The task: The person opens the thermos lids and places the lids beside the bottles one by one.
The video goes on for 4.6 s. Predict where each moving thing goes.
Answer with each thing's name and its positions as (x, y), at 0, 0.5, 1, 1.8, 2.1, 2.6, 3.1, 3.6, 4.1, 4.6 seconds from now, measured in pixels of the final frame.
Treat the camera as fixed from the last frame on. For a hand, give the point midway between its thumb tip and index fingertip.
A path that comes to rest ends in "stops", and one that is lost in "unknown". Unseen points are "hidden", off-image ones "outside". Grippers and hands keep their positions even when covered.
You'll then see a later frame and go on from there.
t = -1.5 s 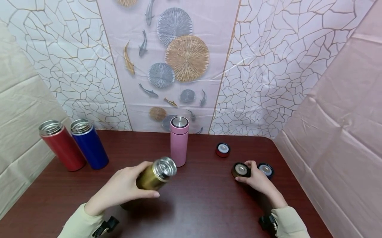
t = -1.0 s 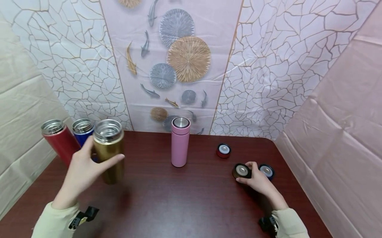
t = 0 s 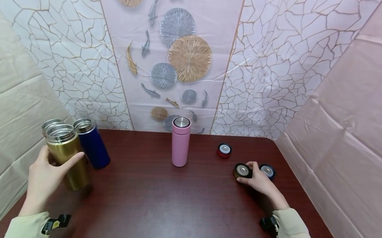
gold thermos bottle: (67, 157) (68, 163) (68, 168) (63, 172) stops
left hand: (76, 152) (75, 156) (76, 161) (69, 162) (71, 166) (55, 151) (61, 139) (102, 142) (142, 143) (159, 141)
right hand: (245, 171) (245, 171) (245, 171) (245, 171) (245, 171) (244, 169) (247, 159) (241, 156) (235, 163) (232, 165)

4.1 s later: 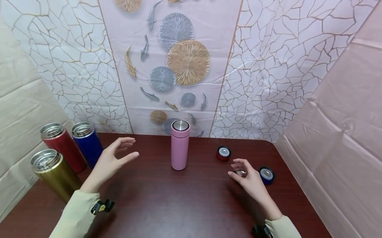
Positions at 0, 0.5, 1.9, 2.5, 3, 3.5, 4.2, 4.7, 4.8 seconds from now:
pink thermos bottle: (179, 151) (179, 151) (180, 151) (179, 153) (178, 160) (176, 167) (173, 170) (170, 165) (170, 164)
pink thermos lid: (180, 128) (180, 128) (181, 128) (180, 130) (180, 137) (176, 144) (175, 147) (175, 142) (175, 139)
left hand: (141, 146) (158, 144) (187, 144) (188, 147) (187, 154) (185, 161) (182, 163) (180, 161) (179, 159)
right hand: (234, 165) (232, 167) (228, 171) (227, 172) stops

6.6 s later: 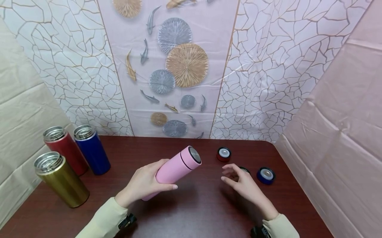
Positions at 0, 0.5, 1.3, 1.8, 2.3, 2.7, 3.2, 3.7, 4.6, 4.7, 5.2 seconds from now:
pink thermos bottle: (167, 175) (168, 177) (170, 180) (172, 183) (173, 189) (172, 191) (169, 201) (168, 195) (168, 192) stops
pink thermos lid: (192, 157) (193, 160) (197, 165) (200, 169) (202, 177) (203, 179) (200, 188) (199, 185) (198, 187) (199, 187) (197, 183)
left hand: (179, 173) (179, 175) (183, 179) (185, 183) (186, 189) (184, 191) (183, 199) (181, 196) (179, 193) stops
right hand: (225, 172) (225, 167) (212, 169) (206, 170) (202, 173) (202, 177) (200, 186) (200, 184) (201, 186) (200, 186) (201, 181)

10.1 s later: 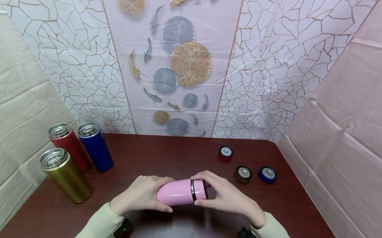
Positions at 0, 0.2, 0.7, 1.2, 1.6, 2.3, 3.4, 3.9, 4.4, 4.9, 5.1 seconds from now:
pink thermos lid: (201, 189) (201, 191) (201, 187) (201, 189) (202, 188) (203, 186) (205, 187) (205, 190) (204, 188) (205, 189) (209, 183)
right hand: (197, 190) (198, 191) (200, 185) (200, 190) (202, 189) (201, 186) (202, 187) (202, 191) (202, 187) (203, 189) (211, 184)

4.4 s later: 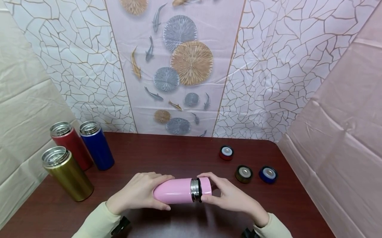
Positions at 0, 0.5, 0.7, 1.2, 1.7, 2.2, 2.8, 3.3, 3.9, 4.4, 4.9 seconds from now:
pink thermos bottle: (166, 191) (166, 190) (165, 190) (158, 185) (159, 184) (159, 184) (159, 184) (159, 184) (159, 183) (158, 183) (156, 180)
pink thermos lid: (205, 187) (206, 188) (210, 182) (232, 170) (239, 166) (235, 172) (227, 180) (228, 183) (236, 186) (249, 191) (254, 191)
left hand: (176, 192) (177, 192) (175, 192) (167, 185) (167, 184) unknown
right hand: (203, 186) (204, 189) (212, 183) (231, 170) (239, 164) (233, 169) (226, 177) (227, 180) (234, 185) (247, 190) (252, 190)

